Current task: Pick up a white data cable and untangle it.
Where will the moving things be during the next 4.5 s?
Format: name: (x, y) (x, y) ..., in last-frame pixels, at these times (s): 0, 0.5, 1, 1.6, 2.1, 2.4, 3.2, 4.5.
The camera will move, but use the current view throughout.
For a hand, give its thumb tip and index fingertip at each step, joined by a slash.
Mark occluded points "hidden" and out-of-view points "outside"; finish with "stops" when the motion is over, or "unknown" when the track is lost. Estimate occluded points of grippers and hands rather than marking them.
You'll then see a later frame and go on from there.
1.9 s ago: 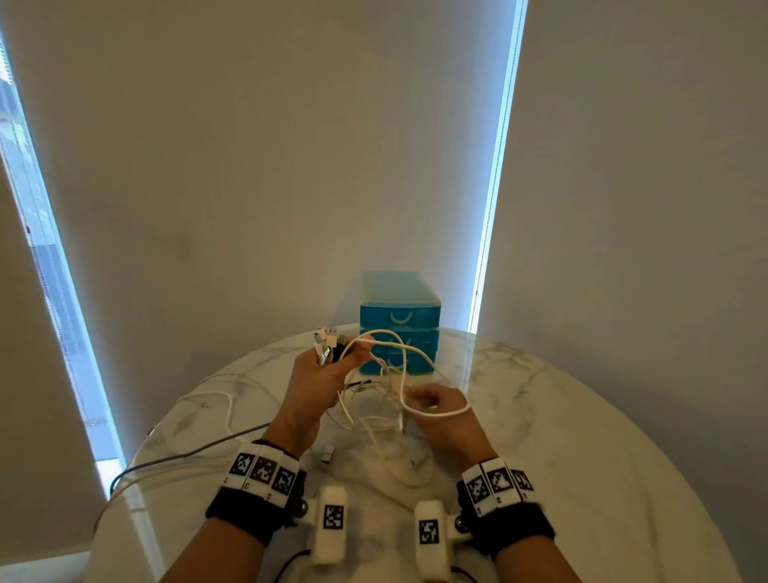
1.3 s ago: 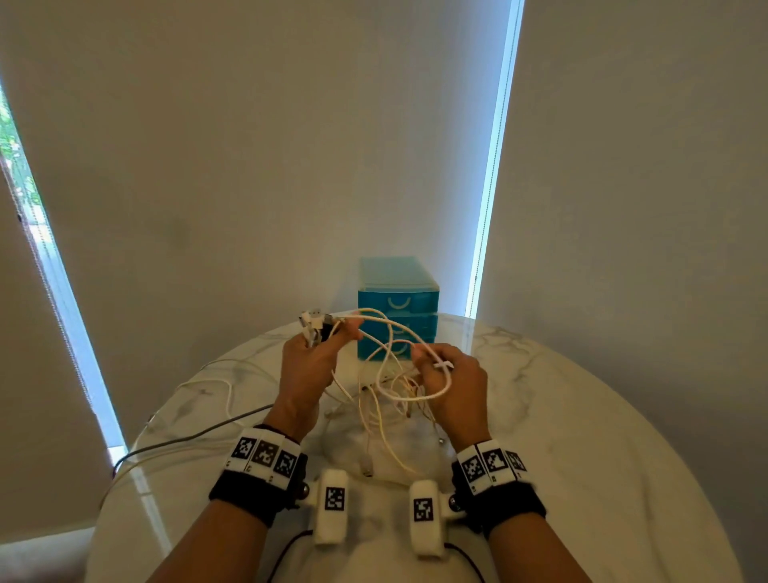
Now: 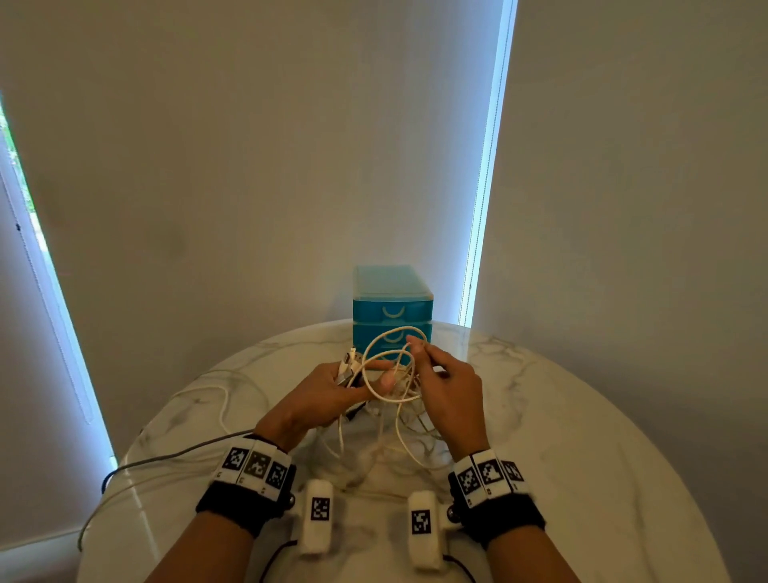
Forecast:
bundle of cables with USB plugs: (349, 368) (335, 357) (353, 362) (338, 356) (350, 357) (342, 351) (275, 327) (213, 332)
white data cable: (390, 349) (409, 329) (387, 348) (388, 315) (393, 362) (388, 351) (358, 337) (381, 350)
left hand: (390, 376)/(391, 373) (361, 357)/(357, 379) (388, 365)/(391, 363) (362, 353)/(361, 380) (378, 358)/(383, 362) (373, 351)/(375, 359) (295, 307)/(312, 323) (233, 314)/(253, 328)
right hand: (420, 340)/(410, 345) (449, 332)/(433, 333) (419, 348)/(409, 341) (450, 333)/(430, 331) (393, 358)/(386, 375) (401, 350)/(410, 350) (385, 335)/(390, 340) (536, 299)/(544, 284)

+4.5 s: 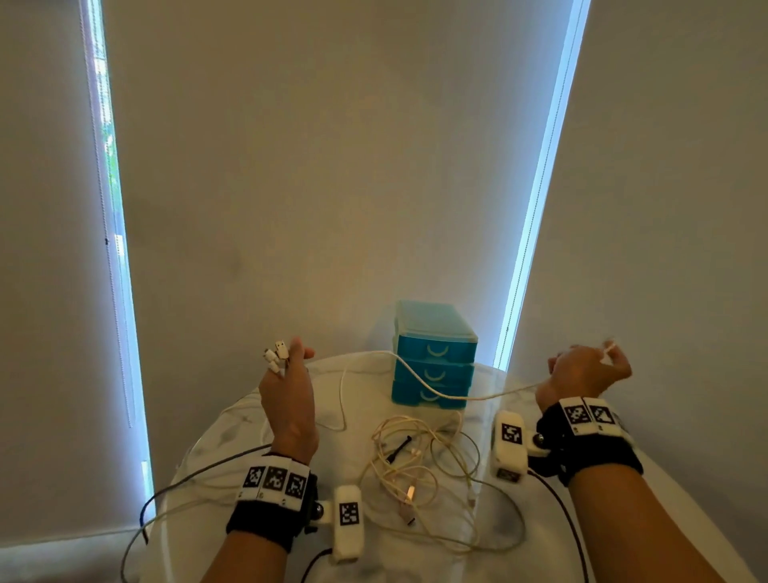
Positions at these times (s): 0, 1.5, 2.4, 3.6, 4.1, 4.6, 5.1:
bundle of cables with USB plugs: (277, 357) (369, 379) (389, 401) (375, 384) (383, 391) (358, 372) (333, 364)
pinkish-white data cable: (402, 471) (402, 471) (457, 408) (441, 408) (467, 397) (472, 389) (478, 400)
cream-white data cable: (414, 439) (414, 439) (445, 442) (446, 450) (463, 445) (462, 430) (462, 430)
left hand: (297, 342)/(313, 356) (395, 388)/(372, 410) (421, 392)/(426, 414) (409, 383)/(408, 396) (416, 400)/(406, 414) (390, 371)/(382, 389) (362, 354)/(362, 375)
right hand: (590, 355)/(599, 340) (422, 395)/(419, 382) (472, 398)/(463, 393) (440, 411)/(441, 407) (488, 384)/(483, 364) (526, 392)/(528, 374) (497, 382)/(493, 392)

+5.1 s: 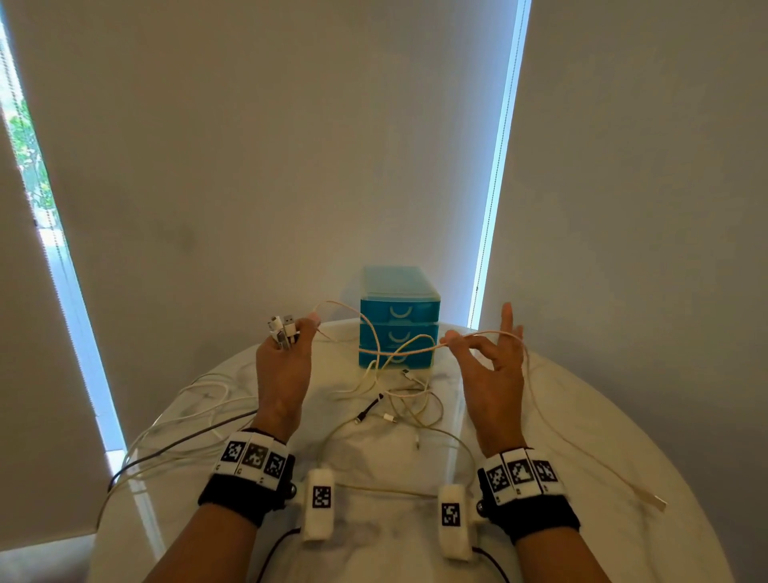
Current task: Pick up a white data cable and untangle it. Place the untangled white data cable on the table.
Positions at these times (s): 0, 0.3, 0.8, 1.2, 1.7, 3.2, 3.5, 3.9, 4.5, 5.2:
bundle of cables with USB plugs: (283, 331) (310, 337) (325, 342) (337, 351) (339, 350) (282, 330) (245, 340) (318, 342) (285, 323) (344, 355)
pinkish-white data cable: (420, 350) (386, 342) (375, 359) (408, 344) (381, 365) (365, 337) (352, 305) (374, 361) (353, 360) (391, 362)
cream-white data cable: (402, 379) (410, 360) (415, 342) stops
left hand: (314, 318)/(314, 339) (341, 324)/(342, 332) (363, 338)/(363, 346) (374, 355)/(372, 362) (365, 329)/(376, 363) (321, 315)/(318, 324) (276, 318)/(275, 330) (351, 326)/(355, 354) (324, 317)/(318, 331) (383, 365)/(381, 370)
right hand: (449, 335)/(446, 345) (425, 377)/(403, 359) (391, 411)/(361, 397) (475, 338)/(451, 324) (374, 378)/(356, 408) (384, 378)/(374, 371) (444, 340)/(425, 320) (402, 364)/(382, 374) (380, 390)/(383, 402) (410, 361)/(408, 352)

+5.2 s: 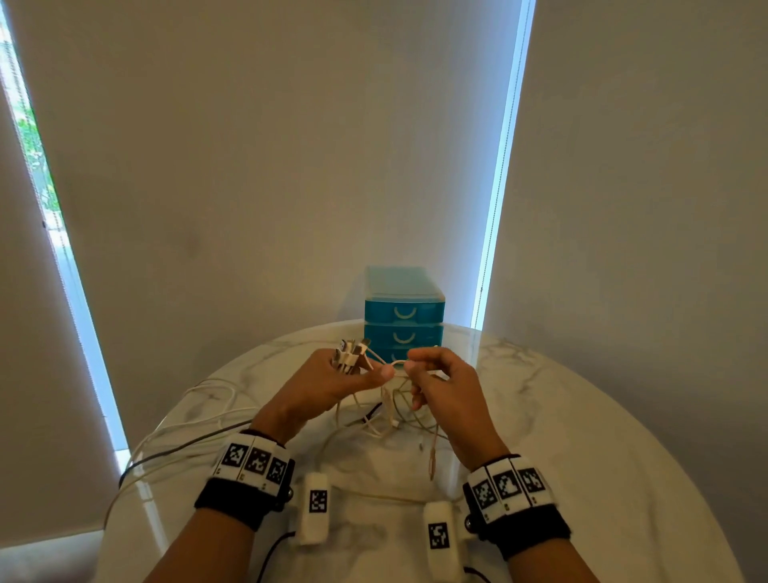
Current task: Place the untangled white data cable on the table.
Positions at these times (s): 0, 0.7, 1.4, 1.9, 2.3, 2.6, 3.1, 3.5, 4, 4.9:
bundle of cables with USB plugs: (349, 356) (340, 349) (222, 332) (258, 327) (333, 348) (343, 367) (343, 360) (344, 368) stops
pinkish-white data cable: (396, 363) (381, 355) (397, 330) hidden hidden hidden hidden hidden hidden hidden
cream-white data cable: (402, 403) (402, 403) (402, 403) (402, 403) (402, 403) (402, 403) (402, 403) (404, 362) (418, 365) (390, 369)
left hand: (388, 366)/(386, 371) (381, 356)/(380, 363) (229, 302)/(258, 335) (267, 299)/(289, 343) (354, 336)/(344, 369) (363, 366)/(356, 387) (373, 354)/(347, 380) (380, 356)/(369, 391) (383, 368)/(361, 384) (384, 383)/(382, 386)
right hand: (415, 362)/(413, 353) (382, 373)/(387, 365) (477, 274)/(473, 266) (394, 362)/(381, 358) (381, 355)/(380, 336) (356, 371)/(355, 347) (407, 378)/(390, 356) (401, 383)/(403, 375) (475, 331)/(461, 332) (425, 346)/(387, 358)

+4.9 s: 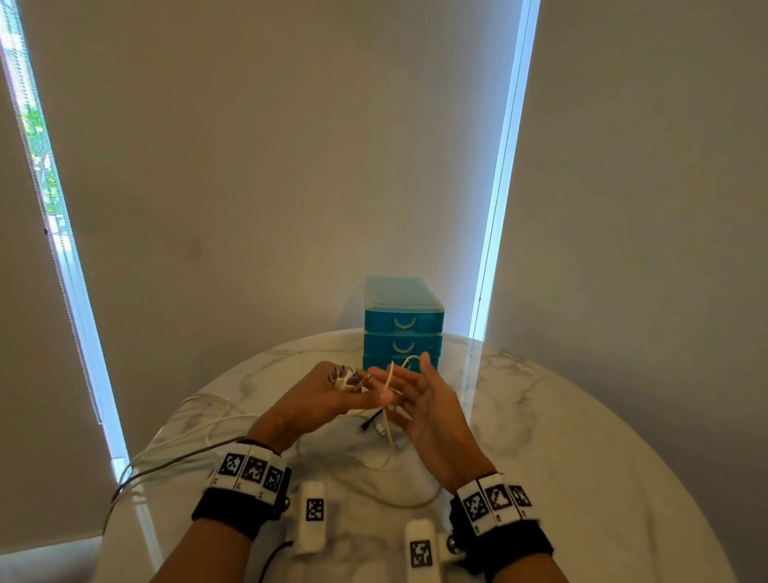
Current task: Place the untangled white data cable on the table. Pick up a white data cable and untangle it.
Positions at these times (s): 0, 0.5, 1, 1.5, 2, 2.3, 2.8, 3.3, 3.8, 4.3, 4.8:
bundle of cables with USB plugs: (347, 379) (343, 372) (357, 371) (309, 348) (261, 359) (347, 370) (289, 347) (346, 367) (314, 346) (309, 348) (264, 337)
cream-white data cable: (391, 379) (414, 357) (402, 364) (382, 373) (398, 375) (402, 389) (371, 366) (418, 373) (355, 370) (378, 326) (413, 332)
left hand: (384, 392)/(382, 395) (380, 360)/(388, 379) (350, 323)/(380, 373) (332, 328)/(342, 344) (269, 325)/(283, 346) (387, 365)/(375, 384) (324, 331)/(322, 335) (385, 370)/(374, 365) (337, 328)/(351, 343) (328, 332)/(343, 352) (304, 330)/(306, 322)
right hand: (425, 356)/(387, 368) (431, 370)/(408, 375) (385, 388)/(362, 422) (372, 392)/(360, 405) (433, 367)/(434, 364) (412, 379)/(420, 369) (363, 425)/(360, 416) (455, 355)/(444, 350) (397, 398)/(391, 400) (381, 362)/(352, 381) (535, 296)/(527, 295)

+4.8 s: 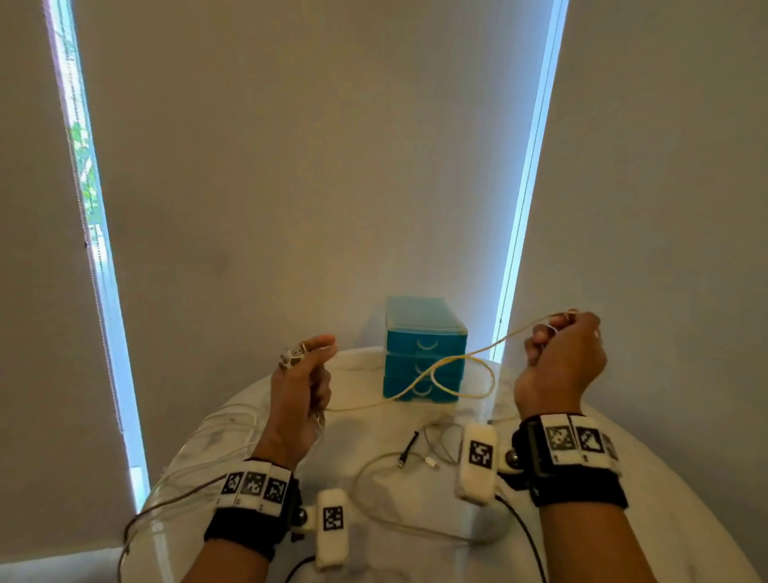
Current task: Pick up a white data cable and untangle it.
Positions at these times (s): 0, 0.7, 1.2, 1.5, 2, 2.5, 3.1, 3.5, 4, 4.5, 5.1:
bundle of cables with USB plugs: (293, 357) (276, 368) (344, 386) (361, 396) (328, 370) (292, 365) (294, 367) (322, 371) (341, 376) (288, 351) (287, 365)
gray cable with black tie: (402, 524) (402, 524) (393, 523) (422, 443) (390, 434) (374, 406) (369, 401) (388, 424) (366, 410) (566, 312) outside
left hand: (331, 351)/(334, 343) (301, 363)/(308, 365) (377, 389)/(374, 389) (392, 371)/(399, 412) (361, 359)/(364, 370) (326, 345)/(331, 347) (315, 348)/(325, 351) (342, 357)/(353, 360) (368, 366)/(381, 372) (313, 325)/(315, 359) (303, 348)/(306, 376)
right hand: (568, 325)/(561, 325) (421, 331)/(409, 327) (429, 419)/(429, 423) (435, 386)/(424, 369) (419, 398)/(409, 394) (421, 434)/(422, 425) (346, 476)/(346, 474) (445, 378)/(456, 382) (344, 460)/(361, 454) (590, 371)/(575, 351) (313, 394)/(297, 394)

